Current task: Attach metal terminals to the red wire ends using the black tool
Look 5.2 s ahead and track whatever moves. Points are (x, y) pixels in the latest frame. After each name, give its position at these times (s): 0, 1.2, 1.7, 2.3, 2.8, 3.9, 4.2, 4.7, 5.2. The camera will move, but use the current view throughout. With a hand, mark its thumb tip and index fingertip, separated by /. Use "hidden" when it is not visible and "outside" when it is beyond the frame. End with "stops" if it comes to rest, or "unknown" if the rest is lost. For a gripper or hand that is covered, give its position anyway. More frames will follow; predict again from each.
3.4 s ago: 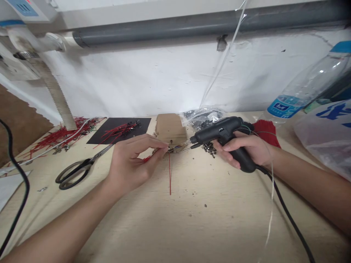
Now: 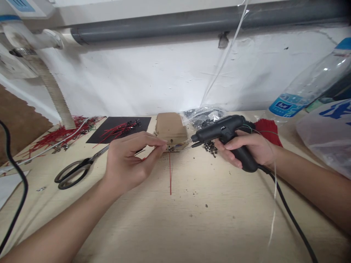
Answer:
short black wire: (166, 149) (159, 142) (163, 146) (161, 144) (161, 144) (162, 145) (164, 146) hidden hidden
left hand: (164, 148)/(167, 147) (157, 136)/(154, 132) (160, 142)/(161, 141) (158, 141)/(159, 140) (158, 141)/(160, 140) (159, 142)/(160, 140) (161, 144)/(163, 143) (165, 148)/(169, 148) (165, 148)/(169, 148)
right hand: (225, 147)/(226, 150) (221, 140)/(227, 150) (220, 142)/(226, 151) stops

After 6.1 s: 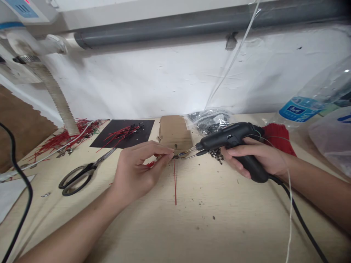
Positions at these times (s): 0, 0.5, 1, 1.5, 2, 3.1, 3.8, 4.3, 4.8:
red wire with small terminal: (175, 180) (175, 180) (175, 180) (175, 180) (174, 178) (162, 179) (163, 178) (163, 178) (161, 175)
left hand: (170, 155)/(175, 155) (170, 156)/(175, 156) (170, 157)/(176, 157) (169, 155)/(175, 156) (167, 153)/(170, 152) (163, 145)/(159, 138) stops

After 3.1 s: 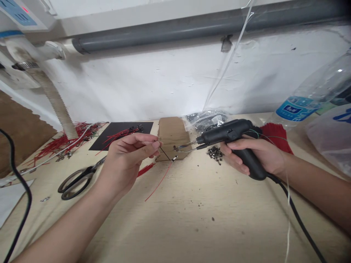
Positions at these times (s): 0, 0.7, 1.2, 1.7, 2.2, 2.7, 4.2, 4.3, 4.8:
red wire with small terminal: (161, 181) (161, 180) (161, 180) (159, 177) (160, 181) (165, 191) (159, 184) (159, 181) (158, 190)

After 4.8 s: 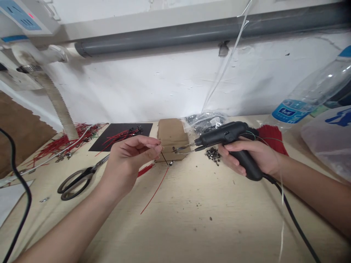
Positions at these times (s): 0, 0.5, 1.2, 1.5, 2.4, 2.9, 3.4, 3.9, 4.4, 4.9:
red wire with small terminal: (157, 189) (189, 168) (191, 170) (167, 202) (158, 192) (157, 192) (157, 191) (156, 191) (172, 201) (189, 178)

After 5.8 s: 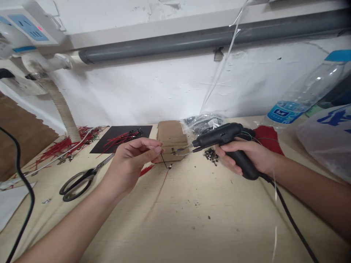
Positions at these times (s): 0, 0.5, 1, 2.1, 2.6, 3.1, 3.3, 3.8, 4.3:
red wire with small terminal: (158, 195) (161, 176) (169, 177) (169, 177) (169, 177) (169, 177) (165, 179) (168, 180) (169, 180)
short black wire: (164, 161) (171, 168) (179, 192) (179, 192) (179, 192) (175, 190) (173, 194) (171, 186) (172, 187)
left hand: (162, 149)/(160, 145) (171, 161)/(171, 159) (169, 169)/(171, 167) (178, 185)/(169, 180) (174, 179)/(165, 164) (175, 185)/(165, 174) (171, 185)/(166, 174) (166, 184)/(169, 173) (166, 182)/(171, 170)

